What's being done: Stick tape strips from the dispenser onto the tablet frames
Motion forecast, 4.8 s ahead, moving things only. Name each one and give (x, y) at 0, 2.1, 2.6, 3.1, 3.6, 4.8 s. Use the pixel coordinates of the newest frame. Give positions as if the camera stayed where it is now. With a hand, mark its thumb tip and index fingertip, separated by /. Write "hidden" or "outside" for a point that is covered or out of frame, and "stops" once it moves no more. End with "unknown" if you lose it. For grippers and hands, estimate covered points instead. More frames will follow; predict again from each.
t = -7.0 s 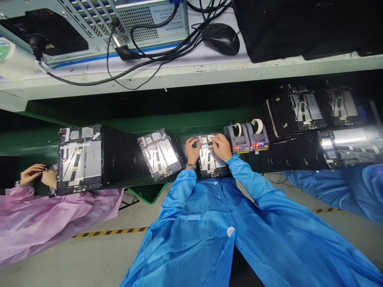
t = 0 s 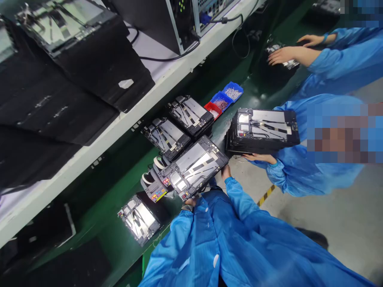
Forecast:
grey tape dispenser: (153, 186) (153, 186) (160, 181) (160, 181) (158, 186) (144, 193)
grey tape dispenser: (163, 170) (163, 170) (163, 170) (162, 172) (165, 170) (158, 179)
stack of tablet frames: (195, 168) (201, 163) (201, 163) (201, 163) (201, 163) (204, 161)

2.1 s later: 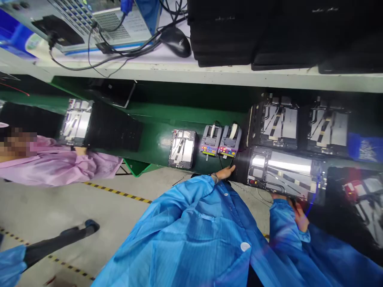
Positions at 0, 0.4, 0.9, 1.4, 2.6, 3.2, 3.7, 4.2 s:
grey tape dispenser: (211, 140) (212, 140) (212, 141) (207, 142) (203, 138) stops
grey tape dispenser: (230, 140) (230, 140) (228, 140) (227, 140) (221, 141) stops
stack of tablet frames: (281, 173) (281, 173) (281, 173) (281, 173) (269, 171) (258, 167) (260, 167) (265, 171)
left hand: (238, 169)/(236, 173) (206, 127)/(204, 123) (212, 132)/(209, 134) (207, 132)/(202, 134) (229, 171)/(232, 168) (226, 171)/(227, 170) (210, 177)/(217, 174) (168, 147)/(174, 148)

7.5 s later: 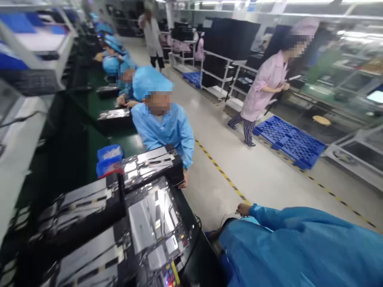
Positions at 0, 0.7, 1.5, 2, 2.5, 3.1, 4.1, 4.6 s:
short tape strip: hidden hidden hidden (197, 282) outside outside outside outside
right hand: (235, 211)/(240, 212) (221, 240)/(223, 239) outside (199, 286)/(196, 279) outside/(199, 280) outside outside outside

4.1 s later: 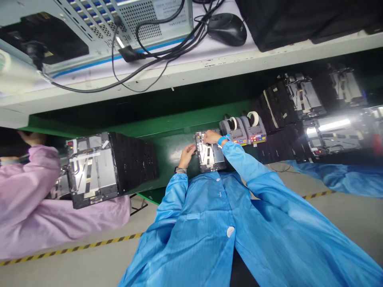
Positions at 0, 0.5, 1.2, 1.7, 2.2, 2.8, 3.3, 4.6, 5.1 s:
tablet frame with silver back: (210, 151) (212, 150) (216, 152) (218, 149) (218, 149) (229, 145) (237, 145) (224, 150) (221, 148)
short tape strip: hidden hidden hidden (256, 145) (256, 145) (256, 145) (258, 145) (227, 140) (224, 136)
left hand: (195, 147)/(195, 145) (198, 144)/(196, 142) (200, 148)/(198, 143) (216, 163)/(216, 152) (215, 162)/(215, 152) (208, 157)/(206, 147) (206, 157)/(204, 147) (210, 142)/(206, 133) (203, 143)/(192, 133)
right hand: (199, 144)/(204, 143) (199, 145)/(204, 143) (209, 145)/(210, 143) (211, 143)/(212, 144) (212, 144)/(212, 143) (236, 147)/(238, 152) (256, 146)/(256, 148) (227, 142)/(232, 135) (221, 141)/(227, 132)

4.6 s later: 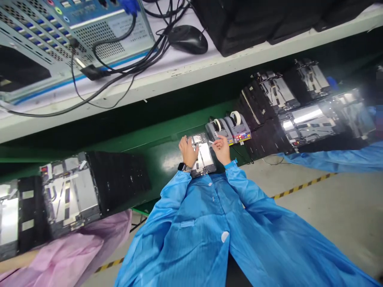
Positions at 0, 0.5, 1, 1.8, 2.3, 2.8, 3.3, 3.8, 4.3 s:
short tape strip: (211, 143) (208, 140) (210, 134) (201, 119) (200, 117) (199, 127) (198, 126) (198, 127) (201, 119)
left hand: (197, 146)/(192, 138) (191, 149)/(179, 140) (208, 141)/(197, 130) (204, 139)/(198, 133) stops
right hand: (213, 145)/(218, 137) (208, 144)/(212, 135) (211, 136)/(215, 126) (205, 138)/(203, 121) (204, 136)/(204, 117) (206, 139)/(200, 128) (203, 139)/(200, 128) (203, 140)/(199, 128) (204, 139)/(202, 122)

